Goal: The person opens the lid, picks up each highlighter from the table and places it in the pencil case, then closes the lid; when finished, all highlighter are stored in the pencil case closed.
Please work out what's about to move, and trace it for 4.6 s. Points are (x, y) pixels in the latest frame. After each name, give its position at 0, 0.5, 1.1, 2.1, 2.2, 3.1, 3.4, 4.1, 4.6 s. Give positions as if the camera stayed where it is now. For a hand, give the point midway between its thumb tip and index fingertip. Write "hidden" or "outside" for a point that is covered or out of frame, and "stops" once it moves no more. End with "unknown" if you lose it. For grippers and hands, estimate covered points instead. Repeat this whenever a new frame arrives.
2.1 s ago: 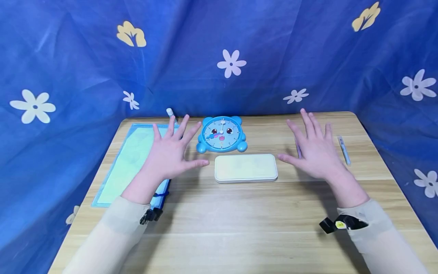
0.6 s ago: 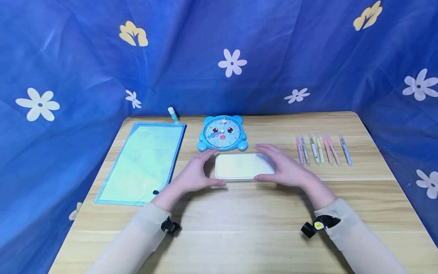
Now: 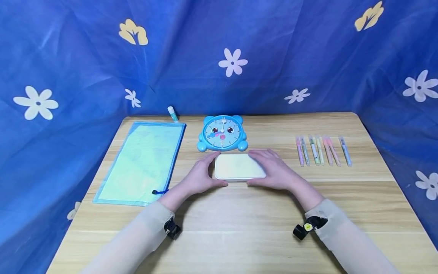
right hand: (236, 168) (235, 167) (235, 167) (241, 160) (244, 158) (262, 141) (261, 136) stops

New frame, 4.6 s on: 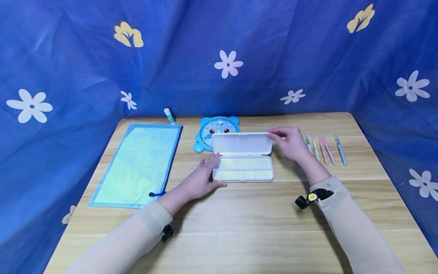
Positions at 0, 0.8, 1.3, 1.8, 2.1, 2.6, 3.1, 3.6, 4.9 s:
right hand: (257, 134) (257, 134) (257, 134) (257, 134) (257, 134) (258, 134) (268, 132) (283, 139) (284, 160)

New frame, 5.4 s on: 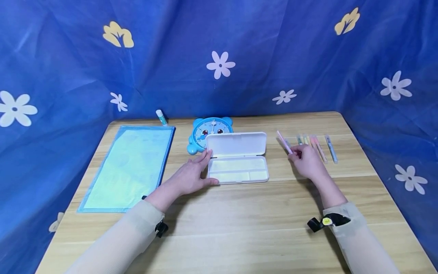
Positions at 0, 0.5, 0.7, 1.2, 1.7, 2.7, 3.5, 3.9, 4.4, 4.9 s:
pink-purple highlighter: (285, 144) (288, 135) (287, 129) (272, 127) (253, 139) (237, 162) (234, 167) stops
right hand: (279, 153) (283, 145) (283, 140) (270, 136) (252, 144) (234, 164) (230, 166) (232, 166) (238, 161) (246, 156)

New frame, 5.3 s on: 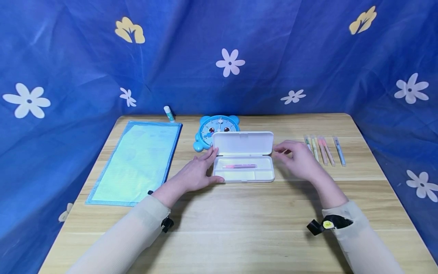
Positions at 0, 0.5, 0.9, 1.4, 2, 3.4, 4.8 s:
gray-blue highlighter: (295, 154) (295, 154) (295, 154) (295, 153) (295, 153) (291, 141) (254, 150)
right hand: (263, 153) (276, 151) (283, 151) (286, 157) (288, 162) (288, 145) (250, 153)

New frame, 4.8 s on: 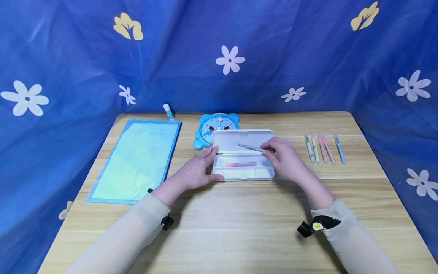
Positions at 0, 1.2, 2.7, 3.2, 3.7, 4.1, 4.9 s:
gray-blue highlighter: (254, 148) (238, 162) stops
green and white highlighter: (310, 148) (310, 148) (310, 148) (310, 148) (308, 150) (308, 149) (301, 138)
right hand: (250, 151) (235, 162) (272, 144) (295, 139) (301, 151) (299, 153) (297, 144)

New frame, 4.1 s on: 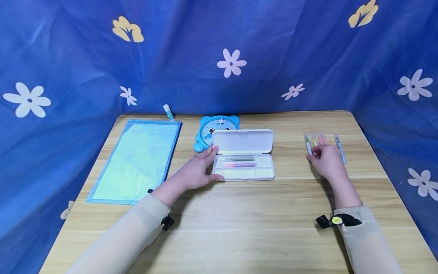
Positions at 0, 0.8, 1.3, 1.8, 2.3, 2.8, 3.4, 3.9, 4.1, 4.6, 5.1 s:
green and white highlighter: (309, 148) (301, 137) (289, 134) (267, 138) (246, 149) (241, 157) (239, 160) stops
right hand: (300, 153) (297, 144) (286, 140) (267, 143) (245, 151) (235, 158) (236, 160) (240, 159) (246, 155) (275, 144) (309, 142)

